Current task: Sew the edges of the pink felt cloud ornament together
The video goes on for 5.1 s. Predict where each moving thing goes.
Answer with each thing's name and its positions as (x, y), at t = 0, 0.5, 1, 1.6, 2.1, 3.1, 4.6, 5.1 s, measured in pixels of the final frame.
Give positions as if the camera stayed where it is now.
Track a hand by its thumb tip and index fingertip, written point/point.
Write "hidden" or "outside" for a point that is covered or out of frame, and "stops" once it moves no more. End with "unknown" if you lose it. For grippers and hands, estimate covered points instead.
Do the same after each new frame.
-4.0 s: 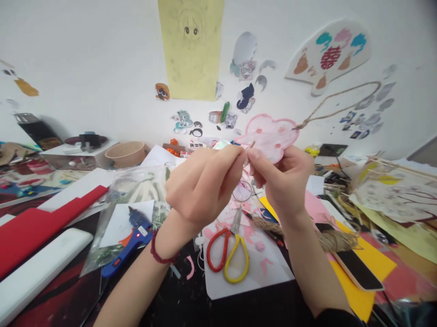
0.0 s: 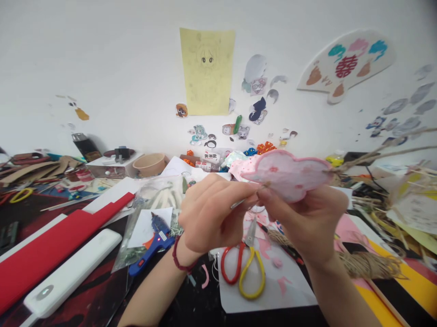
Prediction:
pink felt cloud ornament with twine loop: (288, 175) (288, 175) (286, 173) (277, 171) (250, 213) (242, 231) (247, 235) (248, 235)
thin needle-like pick: (240, 202) (238, 205) (244, 200) (244, 197) (214, 247) (220, 254) (227, 271) (229, 268)
left hand: (255, 194)/(260, 191) (253, 195)/(263, 194) (257, 193)/(260, 189) (255, 188)/(254, 185) (224, 240)/(229, 232) (228, 246)/(228, 243) (234, 259)/(229, 248) unknown
right hand: (256, 189)/(272, 210) (255, 190)/(271, 207) (257, 188)/(272, 209) (251, 189)/(266, 212) (231, 229)/(240, 243) (229, 243)/(229, 245) (231, 247)/(237, 259) (230, 247)/(236, 261)

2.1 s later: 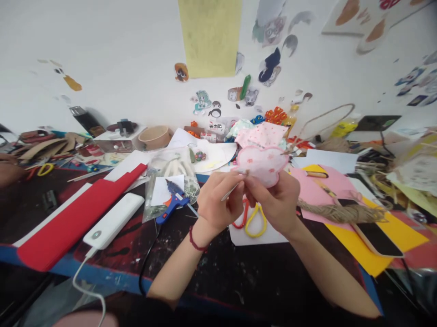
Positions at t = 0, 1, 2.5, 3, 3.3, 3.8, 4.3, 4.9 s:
pink felt cloud ornament with twine loop: (262, 164) (249, 188) (254, 190) stops
thin needle-like pick: (230, 191) (231, 205) (237, 216) (238, 214) (239, 213) (241, 211) (244, 211) hidden
left hand: (239, 185)/(243, 180) (237, 198)/(237, 197) (242, 209)/(238, 200) unknown
right hand: (243, 180)/(250, 191) (238, 197)/(238, 200) (239, 200)/(244, 209) (239, 200)/(244, 211) (238, 201)/(242, 209) (238, 200)/(246, 210) (242, 200)/(249, 211) (241, 200)/(241, 205)

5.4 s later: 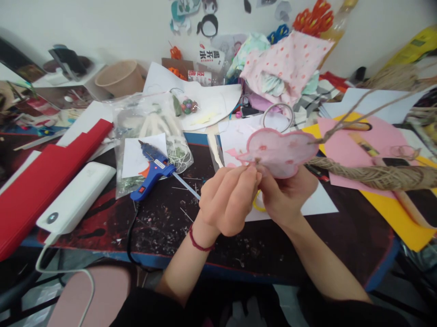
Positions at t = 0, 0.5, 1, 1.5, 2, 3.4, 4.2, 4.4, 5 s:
pink felt cloud ornament with twine loop: (280, 152) (280, 152) (282, 153) (281, 154) (281, 153) (278, 157) (277, 152) (275, 151) (264, 149)
thin needle-like pick: hidden hidden hidden hidden (244, 189) (243, 187) (224, 191) (219, 192) hidden
left hand: (259, 177)/(265, 178) (256, 178)/(258, 171) (256, 180)/(261, 172) (258, 177)/(266, 175) (251, 180)/(256, 171) (253, 177)/(256, 169) (254, 180)/(256, 173) (240, 171)/(238, 163) (242, 158)/(249, 157)
right hand: (248, 168)/(255, 181) (251, 168)/(254, 180) (252, 168)/(255, 185) (249, 170)/(256, 185) (250, 168)/(257, 186) (255, 168)/(259, 191) (248, 168)/(256, 169) (247, 167)/(251, 170) (245, 166)/(251, 166)

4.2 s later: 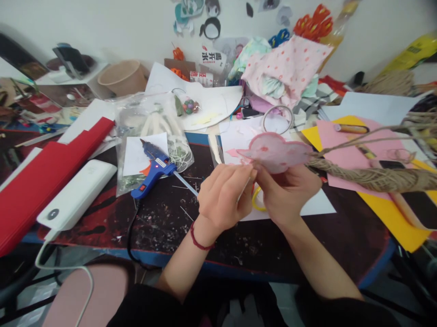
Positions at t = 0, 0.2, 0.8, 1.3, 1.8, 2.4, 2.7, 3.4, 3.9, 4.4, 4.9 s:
pink felt cloud ornament with twine loop: (277, 152) (274, 151) (264, 149) (262, 143) (261, 142) (263, 138) (264, 139) (264, 139) (265, 139) (267, 140) (269, 142)
left hand: (254, 178)/(256, 171) (241, 169)/(239, 161) (242, 157)/(249, 156) (241, 158)/(246, 151) (240, 156)/(246, 151) (244, 162)/(253, 153) (244, 162)/(254, 153) (247, 162)/(255, 158) (245, 164)/(257, 160) (247, 163)/(259, 160) (250, 164)/(255, 160)
right hand: (247, 167)/(256, 169) (247, 166)/(251, 169) (245, 165)/(251, 165) (245, 164)/(251, 161) (245, 162)/(246, 159) (251, 160)/(252, 157) (251, 161)/(254, 159) (252, 161)/(255, 159) (247, 166)/(255, 162) stops

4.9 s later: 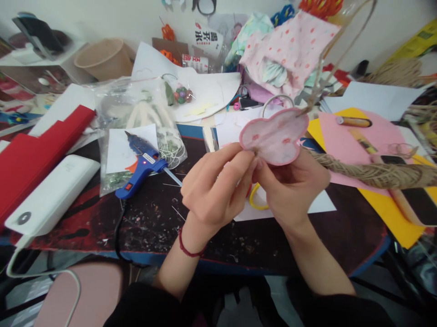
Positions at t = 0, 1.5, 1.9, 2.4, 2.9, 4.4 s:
pink felt cloud ornament with twine loop: (274, 135) (274, 137) (275, 138) (279, 146) (276, 134) (277, 139)
right hand: (252, 158)/(255, 164) (247, 163)/(257, 166) (252, 157)/(259, 170) (252, 163)/(262, 180) (255, 156)/(258, 157) (253, 158)/(262, 171)

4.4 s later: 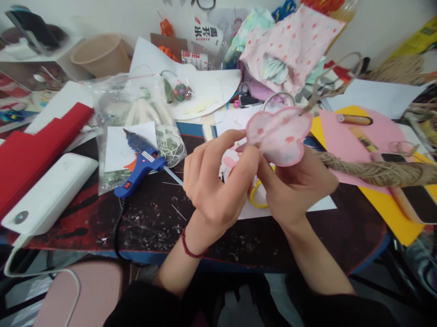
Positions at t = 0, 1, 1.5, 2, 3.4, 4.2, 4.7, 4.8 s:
pink felt cloud ornament with twine loop: (279, 135) (278, 132) (285, 139) (291, 147) (280, 134) (262, 134) (257, 133) (257, 132)
left hand: (247, 153)/(261, 154) (247, 157)/(257, 155) (251, 166)/(268, 163) (257, 168)/(263, 162) (250, 162)/(257, 161) (250, 158)/(257, 153) (241, 151)/(251, 150) (242, 151)/(253, 151)
right hand: (254, 155)/(263, 169) (252, 156)/(261, 155) (261, 163)/(265, 166) unknown

